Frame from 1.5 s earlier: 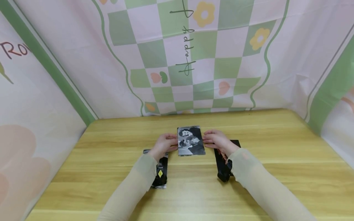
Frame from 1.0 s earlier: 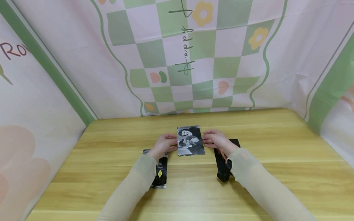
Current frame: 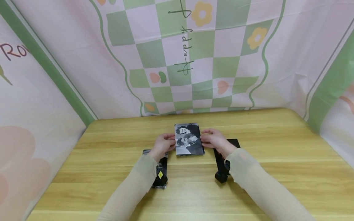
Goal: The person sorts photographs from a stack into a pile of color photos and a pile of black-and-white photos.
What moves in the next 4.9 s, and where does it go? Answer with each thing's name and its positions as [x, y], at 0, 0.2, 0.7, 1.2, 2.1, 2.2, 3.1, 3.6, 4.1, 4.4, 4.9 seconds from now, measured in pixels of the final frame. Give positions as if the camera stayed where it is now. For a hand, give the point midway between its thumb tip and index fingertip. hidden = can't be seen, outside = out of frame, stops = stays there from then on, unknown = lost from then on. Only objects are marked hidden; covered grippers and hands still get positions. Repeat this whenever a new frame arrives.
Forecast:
black-and-white photo of a couple: [189, 139] [189, 139] [190, 141] [183, 148] [161, 153] [159, 155] [150, 163] [150, 165] [151, 167] [152, 167] [155, 167]
left hand: [183, 138] [184, 138] [184, 141] [178, 146] [158, 154] [156, 156] [148, 163] [148, 165] [148, 165] [148, 165] [147, 162]
right hand: [209, 134] [208, 134] [208, 138] [203, 144] [183, 151] [181, 152] [173, 160] [173, 161] [173, 162] [174, 162] [176, 156]

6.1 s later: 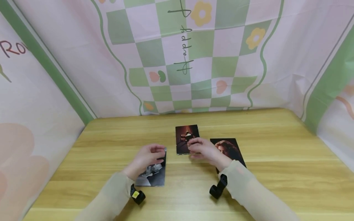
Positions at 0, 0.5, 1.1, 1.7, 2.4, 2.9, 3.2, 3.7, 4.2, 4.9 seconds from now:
dark red-orange color photo: [188, 139] [188, 139] [188, 139] [188, 139] [189, 139] [189, 139] [189, 138] [189, 138] [190, 138] [198, 142]
left hand: [173, 151] [184, 145] [184, 138] [183, 137] [183, 138] [183, 138] [182, 138] [184, 138] [185, 139] [191, 143]
right hand: [196, 144] [204, 137] [210, 133] [209, 134] [209, 134] [209, 134] [209, 134] [208, 134] [209, 134] [217, 138]

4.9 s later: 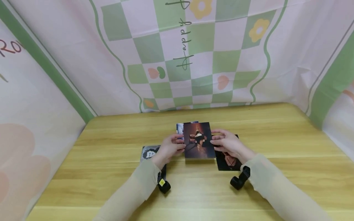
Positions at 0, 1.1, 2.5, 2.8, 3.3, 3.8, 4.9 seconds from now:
dark red-orange color photo: [199, 140] [227, 148] [232, 151] [231, 152] [226, 153] stops
left hand: [192, 140] [218, 149] [221, 151] [221, 150] [221, 148] [217, 144] [192, 136]
right hand: [219, 135] [244, 144] [250, 147] [251, 147] [250, 146] [248, 138] [222, 128]

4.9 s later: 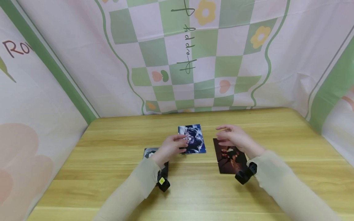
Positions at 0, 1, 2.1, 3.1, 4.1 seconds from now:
left hand: [194, 139] [186, 137] [185, 138] stops
right hand: [223, 131] [210, 134] [211, 135] stops

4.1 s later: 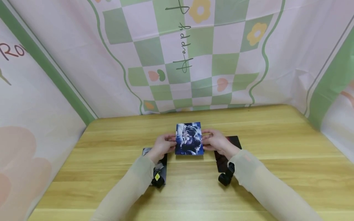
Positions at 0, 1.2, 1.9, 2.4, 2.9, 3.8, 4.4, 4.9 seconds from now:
blue-toned color photo: [189, 139] [168, 153] [161, 158] [181, 150] [209, 147] [229, 151] stops
left hand: [184, 139] [163, 153] [156, 157] [175, 150] [202, 147] [222, 153] stops
right hand: [208, 137] [190, 149] [183, 153] [203, 143] [229, 141] [249, 146] [249, 148] [250, 149]

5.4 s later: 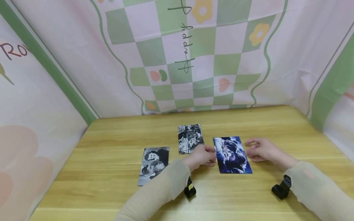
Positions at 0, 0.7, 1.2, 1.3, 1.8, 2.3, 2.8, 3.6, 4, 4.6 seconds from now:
left hand: [224, 154] [219, 146] [206, 139] [203, 138] [188, 135] [183, 137] stops
right hand: [253, 149] [247, 140] [236, 135] [234, 135] [223, 132] [214, 133] [211, 135] stops

